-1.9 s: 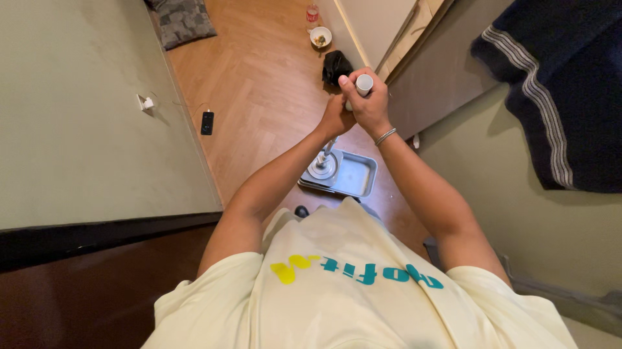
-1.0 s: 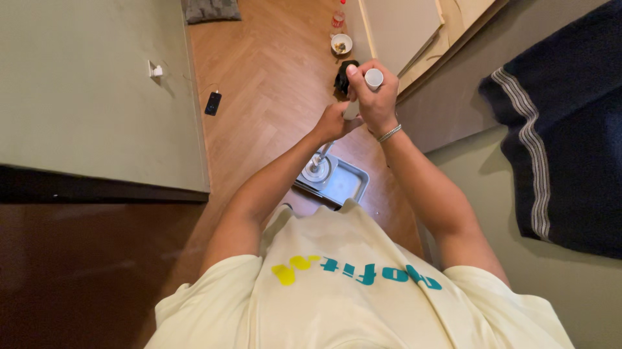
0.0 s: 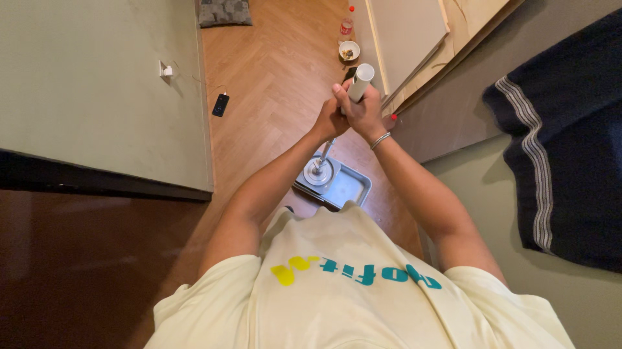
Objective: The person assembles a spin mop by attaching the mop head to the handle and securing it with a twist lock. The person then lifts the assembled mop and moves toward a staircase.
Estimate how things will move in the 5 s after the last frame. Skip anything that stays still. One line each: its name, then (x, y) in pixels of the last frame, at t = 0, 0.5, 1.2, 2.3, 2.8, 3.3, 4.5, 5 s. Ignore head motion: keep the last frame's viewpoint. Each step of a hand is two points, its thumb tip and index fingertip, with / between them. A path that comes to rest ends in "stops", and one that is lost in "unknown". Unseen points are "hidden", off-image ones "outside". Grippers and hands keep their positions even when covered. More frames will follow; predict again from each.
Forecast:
left hand: (358, 112)/(358, 102) (354, 116)/(355, 108) (350, 114)/(351, 110) (355, 111)/(356, 100) (364, 118)/(367, 109) (362, 122)/(368, 112) (356, 115)/(358, 108) (356, 115)/(357, 106)
right hand: (335, 88)/(341, 94) (335, 92)/(342, 98) (333, 91)/(340, 96) (337, 79)/(345, 86) (348, 78)/(352, 91) (343, 87)/(348, 97) (336, 87)/(345, 94) (335, 87)/(343, 96)

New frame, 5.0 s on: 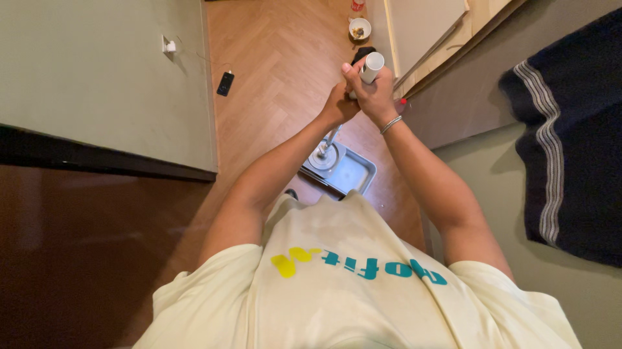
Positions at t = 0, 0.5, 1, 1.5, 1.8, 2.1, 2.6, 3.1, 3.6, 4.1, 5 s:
white spin mop: (348, 107) (345, 107) (343, 108) (345, 108) (345, 110) (346, 108) (344, 112) (341, 117) (337, 118) (333, 122) (344, 106)
left hand: (364, 98)/(366, 88) (361, 98)/(360, 94) (360, 100)/(361, 96) (362, 101)/(364, 91) (361, 102)/(364, 93) (365, 105)/(364, 98) (361, 105)/(362, 93) (356, 105)/(358, 97) (352, 106)/(351, 99) (344, 105)/(345, 104) (360, 94)/(356, 88)
right hand: (344, 67)/(352, 77) (341, 70)/(348, 79) (341, 67)/(347, 78) (343, 65)/(348, 75) (343, 68)/(349, 78) (346, 64)/(352, 75) (342, 71)/(349, 81) (337, 78)/(346, 84) (332, 92)/(339, 92) (327, 104)/(331, 97) (345, 81)/(349, 75)

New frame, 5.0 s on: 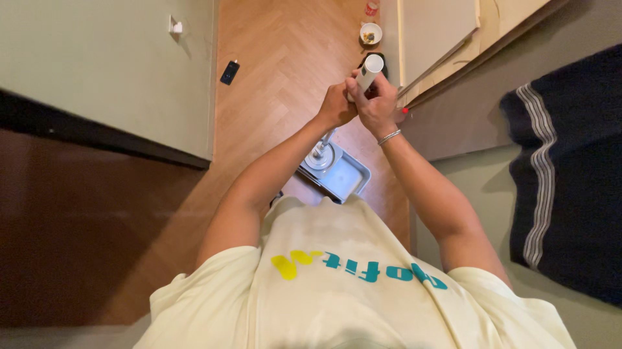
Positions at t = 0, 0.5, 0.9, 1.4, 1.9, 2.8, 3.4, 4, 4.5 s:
white spin mop: (346, 109) (340, 127) (345, 128) (346, 127) (341, 125) (338, 124) (338, 126) (339, 135) (343, 136)
left hand: (363, 98)/(360, 92) (356, 120)/(360, 107) (361, 124)/(366, 115) (362, 124)/(366, 116) (356, 119)/(359, 114) (352, 118)/(352, 115) (352, 120)/(352, 117) (355, 133)/(352, 131) (357, 133)/(356, 129)
right hand: (349, 83)/(354, 77) (340, 102)/(347, 101) (349, 97)/(354, 103) (350, 97)/(354, 102) (339, 96)/(344, 102) (335, 97)/(339, 103) (333, 100)/(337, 105) (338, 112)/(343, 116) (342, 115)/(348, 119)

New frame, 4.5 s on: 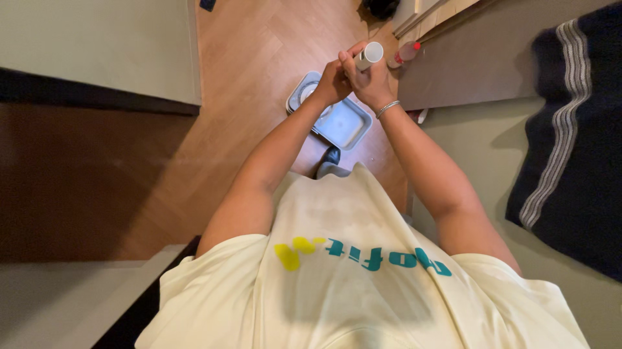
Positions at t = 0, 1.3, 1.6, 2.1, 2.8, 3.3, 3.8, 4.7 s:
white spin mop: (343, 79) (415, 24) (381, 64) (344, 80) (349, 46) stops
left hand: (359, 73)/(359, 68) (448, 30)/(449, 7) (414, 76)/(407, 64) (372, 77)/(368, 70) (382, 16)/(376, 12) (378, 20)/(378, 10) (376, 27)/(376, 19) (379, 27)/(377, 21)
right hand: (341, 54)/(348, 59) outside (431, 17)/(426, 42) (357, 50)/(362, 66) outside outside outside outside

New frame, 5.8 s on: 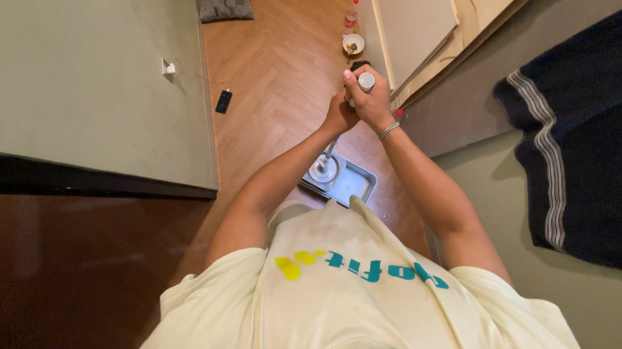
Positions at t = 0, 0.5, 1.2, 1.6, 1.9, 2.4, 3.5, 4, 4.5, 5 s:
white spin mop: (344, 122) (345, 122) (344, 123) (342, 124) (341, 126) (334, 129) (342, 124) (346, 122) (346, 114) (349, 117)
left hand: (368, 105)/(365, 95) (367, 104)/(363, 98) (364, 104)/(361, 101) (364, 106)/(361, 98) (362, 106)/(358, 99) (353, 109)/(349, 105) (360, 116)/(355, 109) (355, 128)/(351, 122) (354, 119)/(351, 110) (354, 122)/(349, 117)
right hand: (346, 73)/(351, 85) (346, 73)/(350, 84) (344, 75)/(350, 86) (343, 77)/(349, 87) (340, 79)/(347, 89) (326, 83)/(334, 92) (344, 75)/(349, 87) (348, 71)/(355, 79) (336, 104)/(346, 100) (338, 106)/(347, 109)

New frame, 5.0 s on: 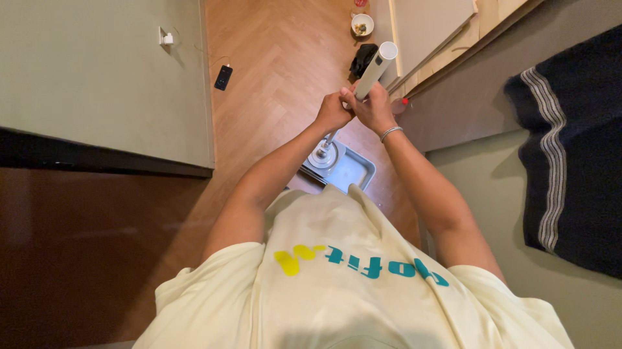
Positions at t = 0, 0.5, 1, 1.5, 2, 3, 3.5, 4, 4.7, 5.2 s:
white spin mop: (353, 104) (351, 108) (349, 108) (347, 110) (346, 114) stops
right hand: (343, 92)/(352, 95) (346, 84)/(352, 90) (343, 84)/(350, 88) (343, 84)/(349, 87) (345, 83)/(350, 82) (340, 87)/(346, 89) stops

